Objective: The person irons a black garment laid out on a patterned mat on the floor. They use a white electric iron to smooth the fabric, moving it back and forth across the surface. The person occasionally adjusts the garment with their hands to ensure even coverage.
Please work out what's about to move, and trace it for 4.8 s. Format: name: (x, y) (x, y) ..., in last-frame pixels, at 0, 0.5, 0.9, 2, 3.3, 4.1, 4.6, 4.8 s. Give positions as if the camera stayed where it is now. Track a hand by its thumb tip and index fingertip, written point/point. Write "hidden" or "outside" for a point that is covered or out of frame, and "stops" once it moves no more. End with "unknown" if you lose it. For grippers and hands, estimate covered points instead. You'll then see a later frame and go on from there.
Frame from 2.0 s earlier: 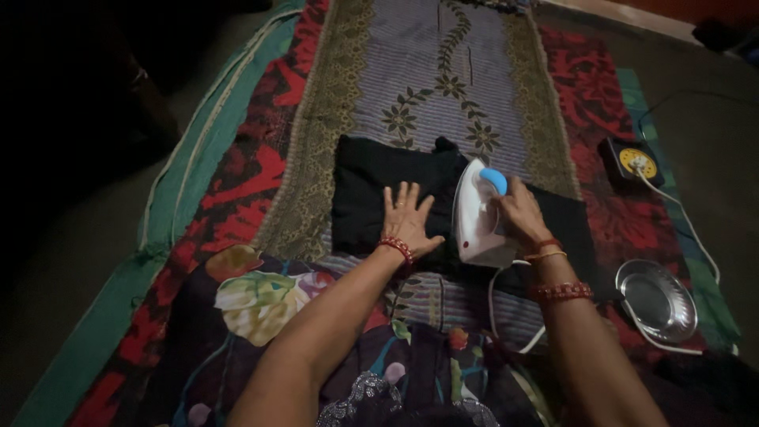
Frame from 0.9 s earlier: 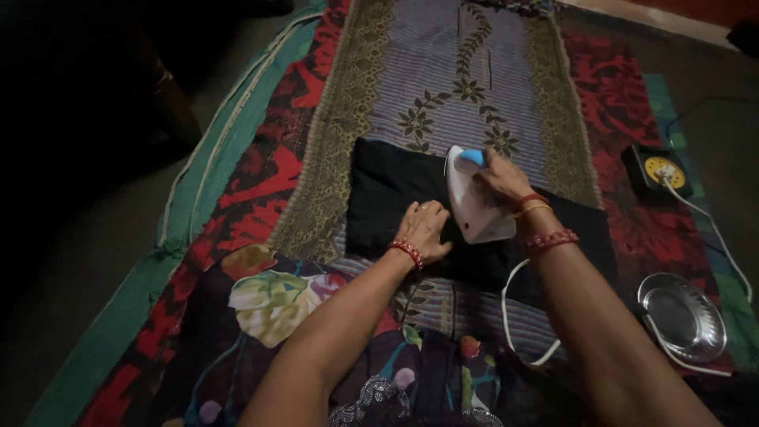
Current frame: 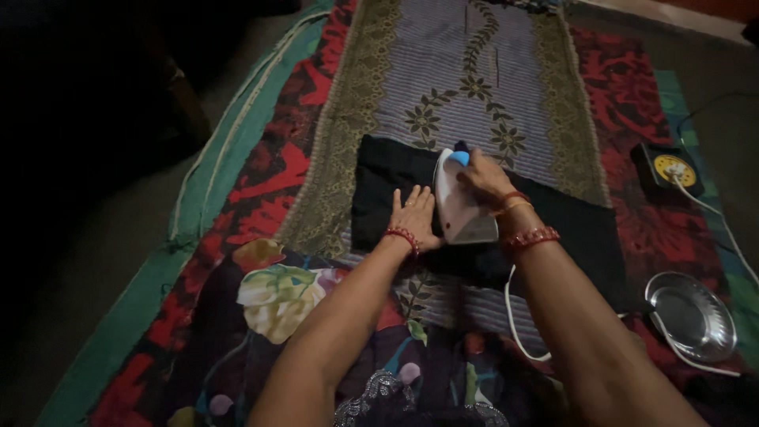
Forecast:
white electric iron with blue handle and cord: (463, 199) (449, 206) (445, 206) (427, 197) (409, 194) (400, 191) (394, 190) (389, 199)
left hand: (442, 242)/(429, 193) (411, 217)/(405, 186) (412, 215)/(405, 182) (393, 205)/(394, 174) (381, 174)/(375, 157) (370, 166)/(360, 149) (365, 167)/(355, 148) (355, 161)/(349, 145)
right hand: (460, 173)/(473, 161) (451, 174)/(458, 166) (443, 179)/(454, 171) (422, 173)/(433, 165) (408, 170)/(417, 164) (392, 166)/(401, 157) (387, 167)/(400, 157) (383, 174)/(396, 164)

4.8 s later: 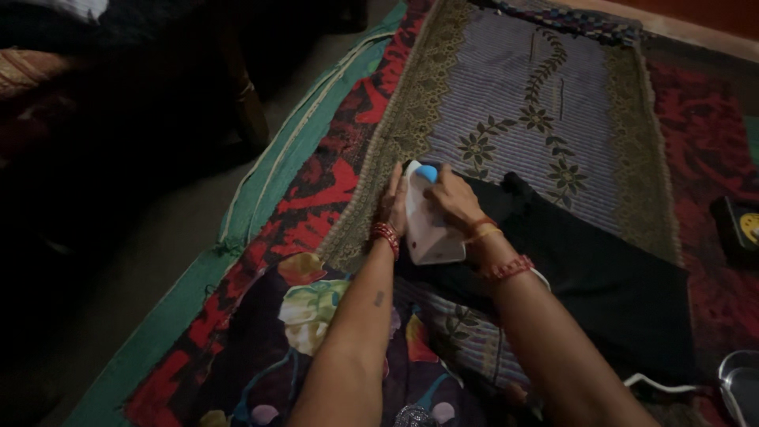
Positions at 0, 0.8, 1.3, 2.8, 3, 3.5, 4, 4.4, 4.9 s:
white electric iron with blue handle and cord: (432, 216) (428, 221) (425, 228) (466, 236) (470, 231) (485, 247) (511, 230) (515, 225) (518, 224)
left hand: (403, 176)/(399, 160) (370, 172)/(390, 167) (374, 168)/(397, 166) (425, 215)/(423, 189) (425, 217)/(422, 190) (456, 215)/(455, 191) (466, 225)/(462, 196) stops
right hand: (429, 191)/(443, 182) (426, 195)/(441, 184) (424, 201)/(438, 192) (471, 208)/(486, 199) (475, 203)/(488, 194) (492, 218)/(500, 203) (518, 205)/(529, 188) (524, 200)/(533, 185) (523, 197)/(534, 180)

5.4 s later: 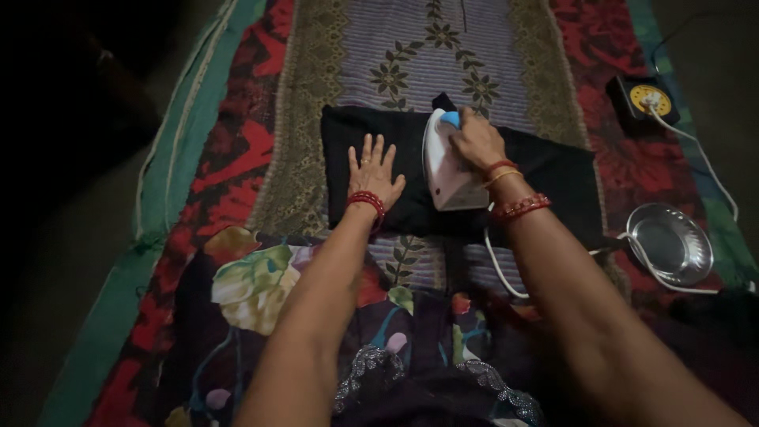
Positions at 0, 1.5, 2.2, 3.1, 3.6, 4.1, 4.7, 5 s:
white electric iron with blue handle and cord: (453, 164) (474, 174) (487, 165) (500, 172) (499, 171) (497, 165) (524, 189) (527, 180)
left hand: (402, 179)/(391, 145) (420, 181)/(423, 143) (447, 180)/(440, 152) (449, 185)/(441, 152) (483, 276)/(492, 255) (553, 304)/(549, 293) (482, 204)/(483, 173) (481, 207)/(481, 177)
right hand: (453, 132)/(462, 114) (482, 145)/(491, 128) (496, 133)/(505, 120) (510, 144)/(517, 129) (507, 137)/(518, 126) (504, 134)/(514, 122) (535, 162)/(545, 149) (534, 151)/(546, 141)

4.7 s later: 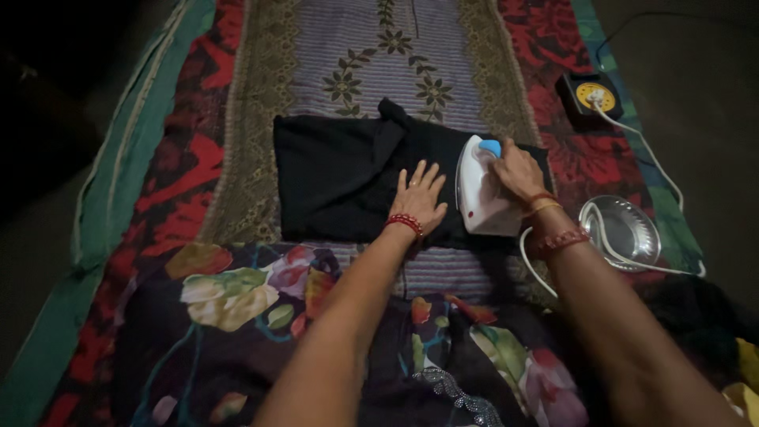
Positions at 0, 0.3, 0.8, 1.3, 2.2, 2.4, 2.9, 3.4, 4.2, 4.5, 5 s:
white electric iron with blue handle and cord: (486, 187) (489, 179) (483, 176) (489, 182) (500, 189) (499, 182) (494, 175) (492, 184) (487, 176) (478, 179) (470, 154)
left hand: (446, 205)/(445, 174) (445, 207)/(444, 178) (445, 209)/(444, 179) (449, 211)/(439, 171) (448, 212)/(442, 177) (448, 203)/(443, 176) (399, 143)/(397, 139) (408, 152)/(394, 129) (410, 145)/(400, 124) (410, 155)/(411, 141) (407, 149)/(412, 140)
right hand: (495, 161)/(504, 148) (494, 151)/(505, 140) (486, 148)/(495, 137) (485, 150)/(502, 140) (508, 159)/(518, 150) (506, 153)/(516, 144) (500, 143)/(511, 132) (498, 157)/(507, 145) (491, 146)/(497, 132) (480, 151)/(484, 131) (471, 135)/(481, 106)

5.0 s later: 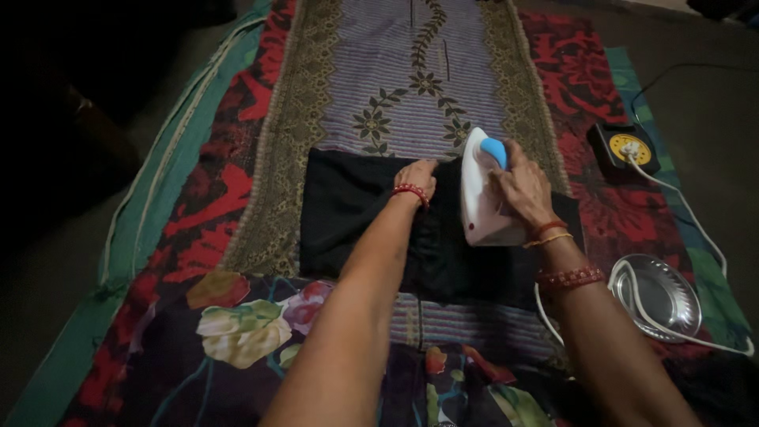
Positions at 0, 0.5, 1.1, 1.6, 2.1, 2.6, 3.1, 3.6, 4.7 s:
white electric iron with blue handle and cord: (491, 190) (500, 172) (463, 203) (474, 206) (509, 215) (527, 214) (544, 219) (554, 220) (632, 232)
left hand: (427, 180)/(433, 171) (446, 175)/(438, 165) (428, 202)/(427, 182) (435, 216)/(427, 186) (450, 236)/(445, 202) (449, 235)/(445, 202) (460, 248)/(468, 221) (534, 293)/(537, 289) (563, 301)/(589, 276)
right hand: (493, 171)/(505, 144) (506, 159)/(524, 119) (464, 173)/(476, 156) (476, 178)/(491, 164) (506, 182)/(525, 174) (527, 181)/(546, 174) (548, 187)/(564, 180) (554, 186)/(574, 181) (645, 206)/(659, 197)

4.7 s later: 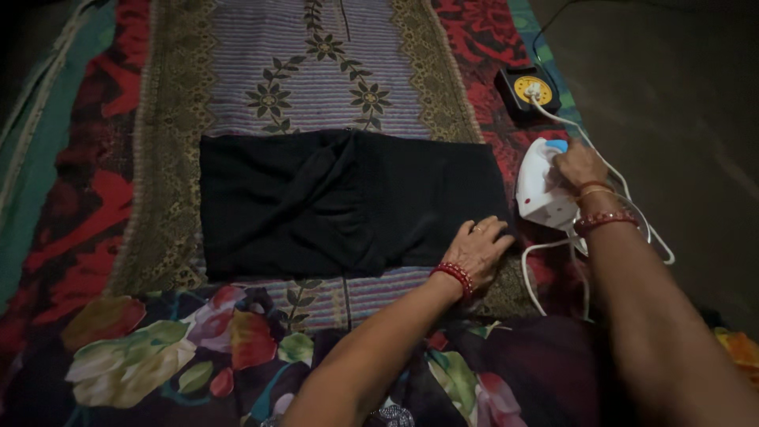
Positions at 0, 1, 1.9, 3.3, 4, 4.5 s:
black garment: (356, 204) (347, 207) (360, 206) (357, 206) (342, 214) (335, 214)
left hand: (492, 263)/(511, 235) (483, 237)/(487, 228) (472, 218)/(481, 198) (477, 202)/(479, 178) (427, 192)/(425, 171) (357, 211)/(342, 189)
right hand: (557, 158)/(568, 148) (472, 164)/(495, 152) (494, 149)/(494, 144) (461, 148)/(468, 151) (436, 122)/(440, 123) (376, 128)/(380, 125)

